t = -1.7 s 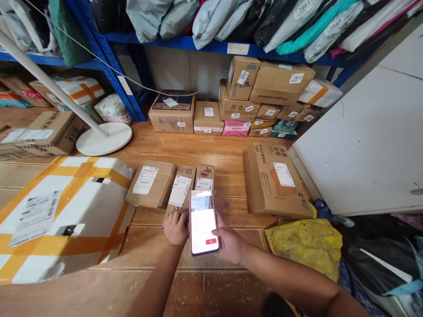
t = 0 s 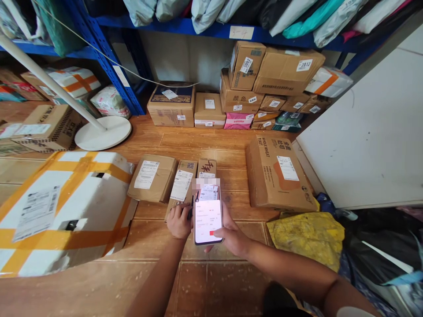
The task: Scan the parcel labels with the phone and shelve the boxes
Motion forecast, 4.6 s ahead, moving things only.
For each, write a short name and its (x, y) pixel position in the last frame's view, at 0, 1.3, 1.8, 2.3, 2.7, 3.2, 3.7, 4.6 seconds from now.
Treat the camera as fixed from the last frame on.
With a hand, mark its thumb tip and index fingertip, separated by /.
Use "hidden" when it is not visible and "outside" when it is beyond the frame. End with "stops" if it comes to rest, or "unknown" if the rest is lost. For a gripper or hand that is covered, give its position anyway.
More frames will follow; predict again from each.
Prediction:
smartphone: (208, 214) (144, 259) (160, 219) (165, 211) (167, 210) (165, 213) stops
right hand: (213, 234)/(211, 202) (143, 273)/(150, 227) (165, 220)/(173, 203) (171, 212)/(174, 198) (172, 210)/(175, 198) (158, 233)/(174, 199) (166, 234)/(176, 199) (163, 236)/(174, 200)

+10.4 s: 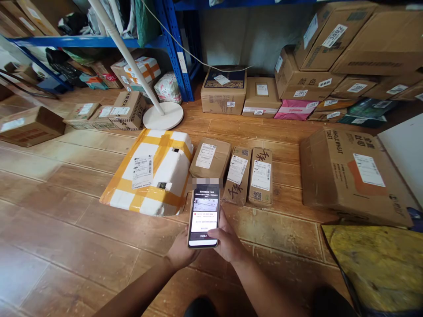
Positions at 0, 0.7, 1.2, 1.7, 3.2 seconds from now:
smartphone: (205, 215) (193, 225) (181, 222) (172, 228) (116, 209)
white foam box with yellow tape: (151, 173) (151, 172) (151, 173) (150, 173) (149, 162)
left hand: (204, 237)/(206, 231) (131, 198)/(115, 192) (126, 200)/(110, 198) (129, 202)/(113, 199) (131, 203)/(115, 200)
right hand: (207, 232)/(209, 203) (197, 256)/(199, 211) (180, 247)/(190, 204) (169, 253)/(182, 208) (116, 215)/(121, 194)

